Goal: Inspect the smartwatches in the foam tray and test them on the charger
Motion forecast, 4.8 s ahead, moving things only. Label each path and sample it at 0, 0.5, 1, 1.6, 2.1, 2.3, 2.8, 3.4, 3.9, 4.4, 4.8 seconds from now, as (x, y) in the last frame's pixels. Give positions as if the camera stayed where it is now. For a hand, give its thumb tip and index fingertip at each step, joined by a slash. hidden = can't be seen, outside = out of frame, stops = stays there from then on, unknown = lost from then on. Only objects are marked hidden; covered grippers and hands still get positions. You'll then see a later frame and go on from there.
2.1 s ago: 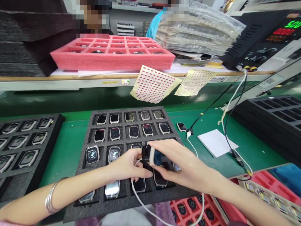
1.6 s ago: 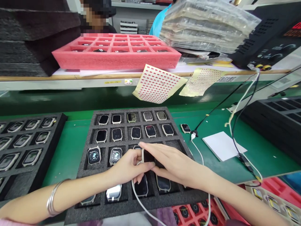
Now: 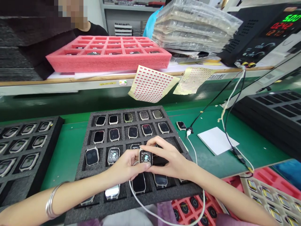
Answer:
silver smartwatch: (145, 158) (146, 158) (147, 157) (172, 145) stops
silver smartwatch: hidden hidden hidden (183, 171) (183, 176) (163, 171) (144, 157) (146, 161) (147, 162) (185, 173) hidden
left hand: (153, 163)/(149, 163) (154, 164)/(148, 164) (154, 165)/(150, 164) (156, 170)/(156, 165) (156, 179)/(155, 166) (156, 187)/(156, 167) (153, 161)/(147, 167) (155, 166)/(151, 168) (154, 168)/(150, 171) (156, 166)/(157, 172) (151, 168)/(150, 166)
right hand: (148, 165)/(140, 148) (148, 166)/(141, 148) (150, 166)/(142, 148) (188, 171)/(179, 165) (186, 187)/(175, 167) (169, 179)/(158, 158) (146, 165)/(140, 150) (146, 176)/(141, 149) (146, 174)/(142, 152) (192, 184)/(179, 164) (159, 184)/(157, 171)

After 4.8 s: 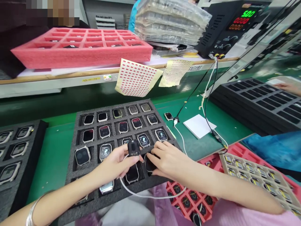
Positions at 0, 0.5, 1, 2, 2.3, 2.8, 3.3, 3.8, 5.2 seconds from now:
black watch charger with white cable: (134, 148) (128, 157) hidden hidden hidden hidden (118, 159) (107, 156) hidden
silver smartwatch: (150, 163) (134, 158) (128, 154) (129, 158) (129, 158) (130, 158) (152, 163) hidden (151, 157)
silver smartwatch: (132, 174) (132, 174) (132, 174) (132, 174) (132, 174) (132, 174) (132, 174) (129, 170) (111, 163)
left hand: (141, 155)/(141, 154) (136, 175)/(136, 159) (136, 156)/(131, 162) (136, 162)/(132, 166) (136, 162)/(133, 165) (136, 162)/(134, 164) (127, 173)/(128, 164) (115, 166)/(118, 158) (115, 167)/(117, 171)
right hand: (151, 170)/(149, 158) (138, 164)/(132, 151) (132, 159)/(126, 150) (129, 167)/(127, 152) (129, 166)/(127, 153) (130, 167)/(127, 153) (154, 170)/(147, 156) (130, 173)/(123, 165) (151, 164)/(153, 157)

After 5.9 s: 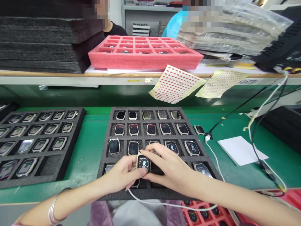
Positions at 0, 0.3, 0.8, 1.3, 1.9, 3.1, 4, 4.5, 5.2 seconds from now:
black watch charger with white cable: hidden hidden hidden hidden (117, 155) hidden hidden (102, 160) (97, 165)
silver smartwatch: (135, 183) hidden hidden hidden (132, 175) (122, 163) (125, 167) (139, 171) hidden
left hand: (151, 167)/(146, 170) (152, 169)/(146, 172) (154, 172)/(149, 173) (153, 180)/(153, 169) (119, 161)/(123, 156) (125, 168)/(127, 170) (127, 171)/(128, 170) (99, 161)/(103, 161) (82, 182)/(92, 168)
right hand: (145, 173)/(140, 155) (145, 174)/(141, 158) (146, 175)/(143, 161) (152, 174)/(144, 159) (138, 179)/(129, 172) (124, 172)/(116, 158) (124, 176)/(118, 160) (141, 177)/(132, 163) (113, 176)/(110, 175)

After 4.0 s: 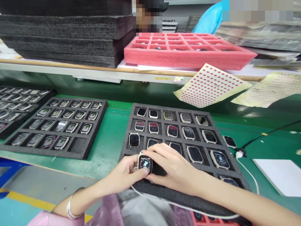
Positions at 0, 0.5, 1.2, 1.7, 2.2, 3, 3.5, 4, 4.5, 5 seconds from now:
black watch charger with white cable: hidden (120, 152) (116, 156) (133, 155) hidden hidden hidden (127, 161) (140, 166) (254, 178)
silver smartwatch: (145, 164) (157, 172) hidden hidden (156, 170) stops
silver smartwatch: (132, 164) (132, 164) (127, 168) (133, 164) (134, 160) (133, 164) (133, 164) (136, 160) (137, 162) (138, 164)
left hand: (150, 169)/(149, 168) (125, 152)/(127, 154) (112, 168)/(119, 158) (137, 173)/(140, 158) (140, 162)/(141, 160) (138, 165)/(137, 166) (138, 166)/(138, 166) (139, 170)/(137, 160) (152, 217)/(144, 156) (147, 184)/(144, 180)
right hand: (147, 173)/(141, 155) (161, 178)/(154, 162) (134, 170)/(130, 168) (141, 167)/(126, 164) (139, 164)/(126, 153) (136, 172)/(125, 156) (134, 173)/(126, 157) (137, 169)/(130, 151) (166, 214)/(145, 207) (291, 171)/(278, 156)

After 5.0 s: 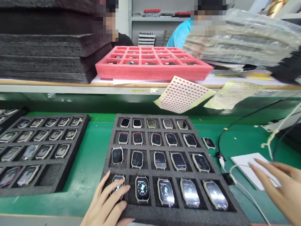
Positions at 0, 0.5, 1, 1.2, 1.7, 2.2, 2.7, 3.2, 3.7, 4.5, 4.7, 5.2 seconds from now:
silver smartwatch: (142, 189) (142, 189) (143, 168) (145, 166) (147, 148) (146, 153) (145, 154) (146, 156) (147, 160) stops
silver smartwatch: (118, 186) (118, 186) (122, 168) (124, 169) (129, 150) (129, 157) (129, 158) (129, 159) (129, 161) (128, 159) stops
black foam tray of smartwatches: (159, 156) (158, 145) (157, 142) stops
left hand: (128, 210)/(125, 205) (129, 188)/(123, 171) (124, 167)/(121, 164) (125, 166)/(122, 167) (136, 148)/(136, 139) (138, 159)/(137, 143) (136, 160)/(137, 144) (136, 161)/(138, 146) (136, 163)/(139, 151) (135, 161)/(136, 146) stops
right hand: (254, 168)/(242, 155) (199, 164)/(193, 146) (137, 175)/(138, 167) (139, 170)/(138, 169) (150, 146)/(140, 135) (146, 152)/(138, 141) (146, 155)/(138, 144) (146, 157)/(137, 145) (147, 162)/(137, 149) (150, 162)/(139, 148) stops

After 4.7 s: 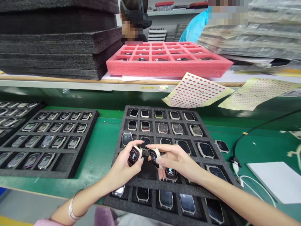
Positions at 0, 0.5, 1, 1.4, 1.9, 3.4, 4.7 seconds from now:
silver smartwatch: (155, 158) (155, 158) (155, 154) (156, 155) (156, 156) (153, 153) (157, 142)
silver smartwatch: (135, 156) (134, 156) (136, 153) (136, 152) (136, 153) (125, 165) (125, 165)
silver smartwatch: (127, 139) (127, 139) (127, 139) (127, 139) (127, 139) (129, 137) (137, 136)
left hand: (142, 158)/(143, 143) (141, 158)/(143, 143) (142, 158)/(140, 137) (135, 153)/(141, 141) (137, 154)/(141, 141) (132, 137)/(128, 138) (144, 135)/(144, 125)
right hand: (156, 159)/(146, 146) (157, 160)/(147, 147) (158, 151)/(148, 142) (157, 149)/(148, 141) (155, 153)/(148, 143) (156, 151)/(148, 141) (160, 140)/(151, 130)

